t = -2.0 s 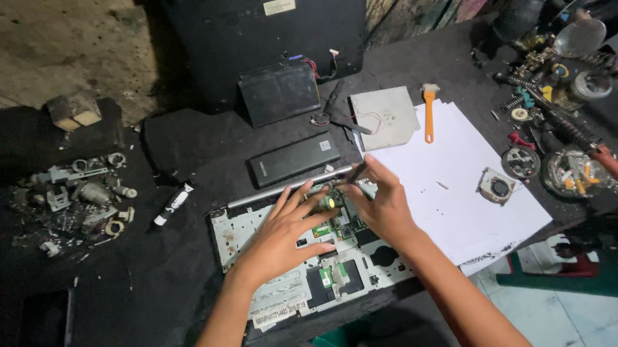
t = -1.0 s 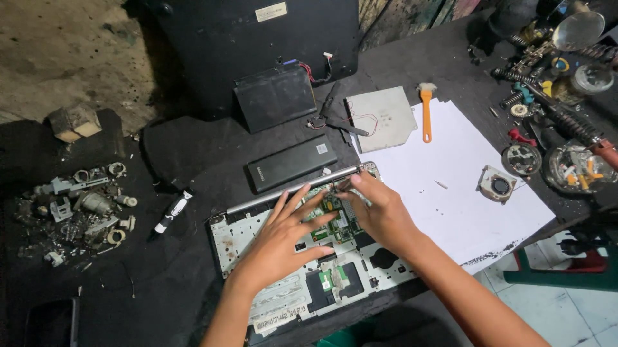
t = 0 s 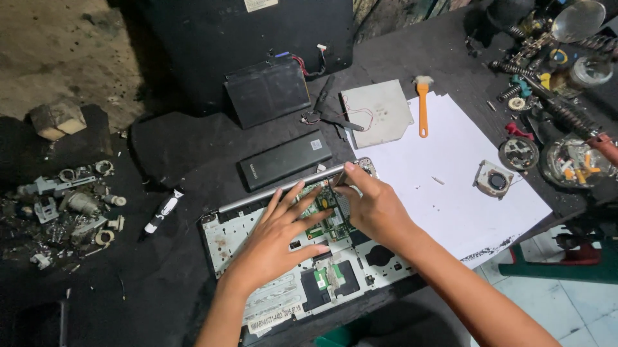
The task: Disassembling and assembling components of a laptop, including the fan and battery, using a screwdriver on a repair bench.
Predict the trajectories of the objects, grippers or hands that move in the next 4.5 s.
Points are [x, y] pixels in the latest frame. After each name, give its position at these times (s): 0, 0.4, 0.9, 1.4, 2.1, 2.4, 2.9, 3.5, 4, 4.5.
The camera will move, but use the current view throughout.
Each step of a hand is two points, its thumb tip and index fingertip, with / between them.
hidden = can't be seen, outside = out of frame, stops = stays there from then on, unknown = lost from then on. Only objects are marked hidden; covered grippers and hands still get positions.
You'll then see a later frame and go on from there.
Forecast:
black precision screwdriver: [340, 178] [343, 174] [437, 138] stops
small orange brush: [423, 108] [423, 108] [423, 108] [423, 108] [423, 108] [423, 108] [423, 108] [423, 108] [421, 107] [363, 114]
black wired laptop speaker: [322, 98] [322, 98] [322, 98] [322, 98] [322, 98] [319, 105] [324, 104] [269, 174] [122, 175] [86, 182]
black wired laptop speaker: [344, 123] [344, 123] [344, 123] [344, 123] [325, 125] [318, 125] [322, 120] [307, 219] [188, 191] [130, 201]
left hand: [326, 248]/[338, 209] [329, 251]/[338, 212] [327, 252]/[337, 214] [326, 255]/[336, 216] [325, 256]/[334, 217] [324, 257]/[332, 218] [300, 213]/[305, 202] [273, 202]/[286, 193] [150, 183]/[155, 170] [129, 185]/[134, 174]
right hand: [347, 191]/[347, 166] [343, 191]/[352, 179] [429, 146]/[441, 130] [333, 121]/[345, 95] [332, 118]/[340, 104] [325, 129]/[337, 114] [333, 120]/[346, 106] [323, 220]/[309, 188] [422, 110]/[423, 123] [379, 120]/[375, 104]

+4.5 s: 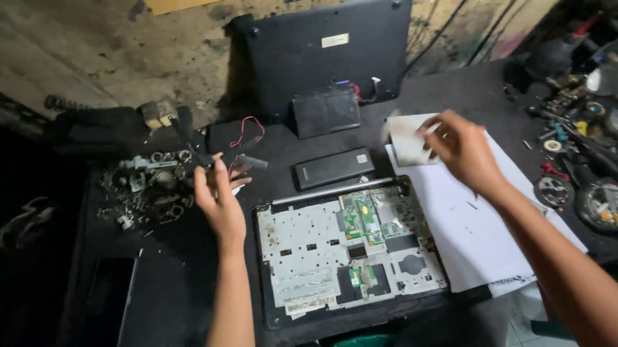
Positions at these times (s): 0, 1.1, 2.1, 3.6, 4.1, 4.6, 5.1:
small orange brush: [410, 133] hidden [298, 327] [382, 250] [382, 328] [431, 256] [425, 324]
black wired laptop speaker: [197, 154] [172, 153] [199, 152] [218, 149] [226, 147] [234, 153] [237, 153]
black wired laptop speaker: [247, 162] [192, 166] [222, 166] [268, 167] [282, 162] [292, 164] [295, 163]
left hand: [219, 164]/[221, 157] [202, 164]/[208, 159] [222, 162]/[226, 154] [239, 163]/[242, 155] [243, 162]/[247, 157] stops
right hand: [424, 139]/[422, 126] [253, 268]/[256, 272] [303, 346]/outside [379, 254]/[378, 258] [394, 335]/[391, 345] [433, 251]/[430, 260] [439, 337]/[439, 342]

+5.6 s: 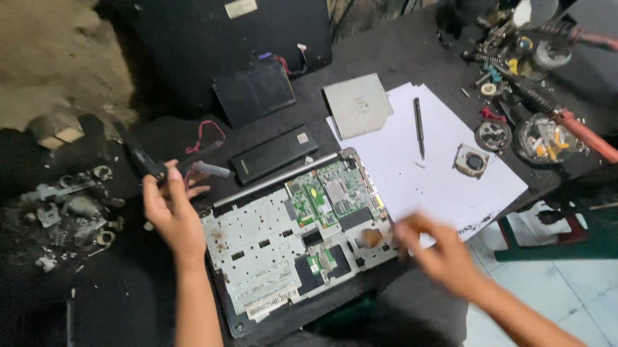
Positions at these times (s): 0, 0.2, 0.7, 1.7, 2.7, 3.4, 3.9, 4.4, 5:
small orange brush: [391, 236] [388, 130] [349, 96] stops
black wired laptop speaker: [145, 161] [158, 155] [214, 165] [344, 199] [240, 312] [235, 322] stops
black wired laptop speaker: [210, 170] [217, 171] [248, 191] outside outside outside outside [343, 313] [366, 290]
left hand: [173, 174]/[176, 167] [183, 171]/[186, 162] [234, 182]/[238, 170] [231, 340]/outside outside outside outside [352, 318]/[342, 303] [349, 300]/[345, 287]
right hand: [399, 230]/[394, 243] [381, 125]/[391, 124] [336, 123]/[329, 110] [348, 250]/[339, 240] [276, 325]/[248, 315] [271, 318]/[247, 321] [280, 342]/[255, 336] [366, 310]/[351, 290] [381, 299]/[387, 301]

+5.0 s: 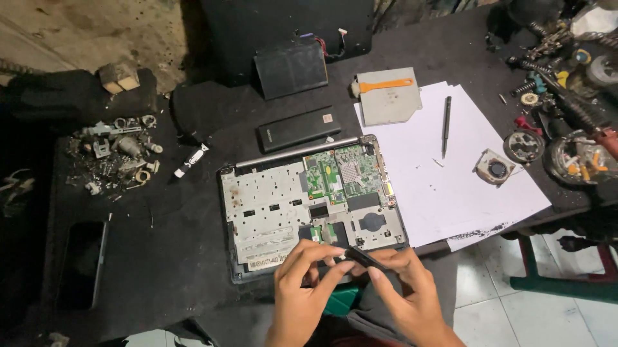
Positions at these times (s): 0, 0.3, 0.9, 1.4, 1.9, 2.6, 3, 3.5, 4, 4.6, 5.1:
black wired laptop speaker: [361, 258] [370, 261] [404, 252] [404, 230] [399, 211] [392, 207] [391, 208] [390, 207] [390, 207] [397, 208] [399, 225]
left hand: [343, 263]/[342, 251] [351, 253]/[353, 255] [395, 247]/[390, 234] [395, 224]/[383, 219] [386, 213]/[381, 206] [381, 217]/[374, 212] [380, 216]/[375, 210] [379, 215]/[373, 209] [381, 215]/[373, 210] [382, 213]/[376, 205] [375, 248]/[375, 233]
right hand: [373, 270]/[379, 273] [376, 278]/[388, 233] [406, 263]/[407, 248] [404, 233]/[408, 228] [404, 217]/[402, 209] [400, 213]/[400, 206] [407, 215]/[406, 214] [407, 212]/[406, 214] [405, 209]/[400, 206] [406, 207]/[408, 202] [402, 217]/[402, 209]

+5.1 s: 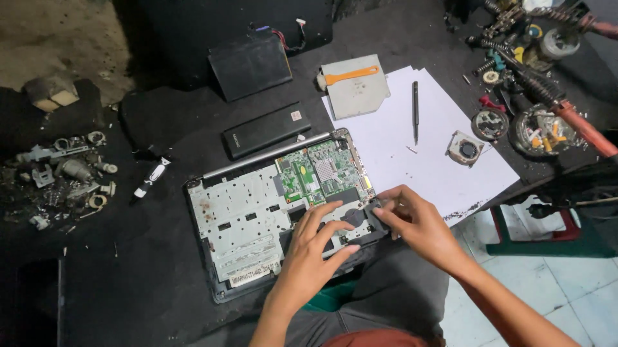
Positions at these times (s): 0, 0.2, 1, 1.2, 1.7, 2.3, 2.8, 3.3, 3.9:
black precision screwdriver: [415, 112] [415, 112] [415, 112] [415, 112] [415, 112] [415, 112] [419, 110] [464, 149] [435, 139]
left hand: [355, 247]/[353, 232] [351, 245]/[352, 232] [352, 243]/[352, 225] [351, 241]/[354, 228] [347, 250]/[350, 231] [350, 237]/[351, 232] [341, 231]/[342, 231] [341, 227]/[341, 225] [340, 224]/[341, 223]
right hand: [378, 211]/[377, 203] [373, 211]/[379, 209] [373, 212]/[383, 209] [371, 209]/[382, 206] [370, 215]/[381, 210] [434, 145]/[438, 149] [417, 103]/[428, 83] [473, 145]/[504, 124] [436, 143]/[466, 125]

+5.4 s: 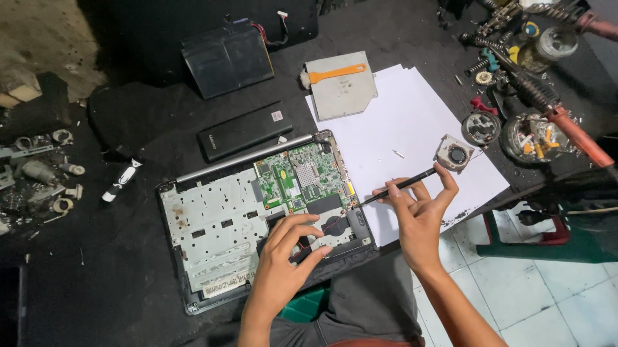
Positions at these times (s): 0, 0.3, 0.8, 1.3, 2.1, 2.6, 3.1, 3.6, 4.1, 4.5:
black precision screwdriver: [398, 187] [398, 187] [398, 187] [400, 189] [370, 204] [374, 207] [372, 211] [374, 206] [450, 163] [452, 175]
right hand: [393, 189]/[429, 167] [392, 188]/[428, 167] [393, 188]/[431, 166] [390, 194]/[432, 174] [360, 218]/[390, 200] [367, 216]/[390, 206] [363, 218]/[383, 211] [369, 215]/[388, 205] [435, 166]/[495, 157] [438, 176]/[497, 161]

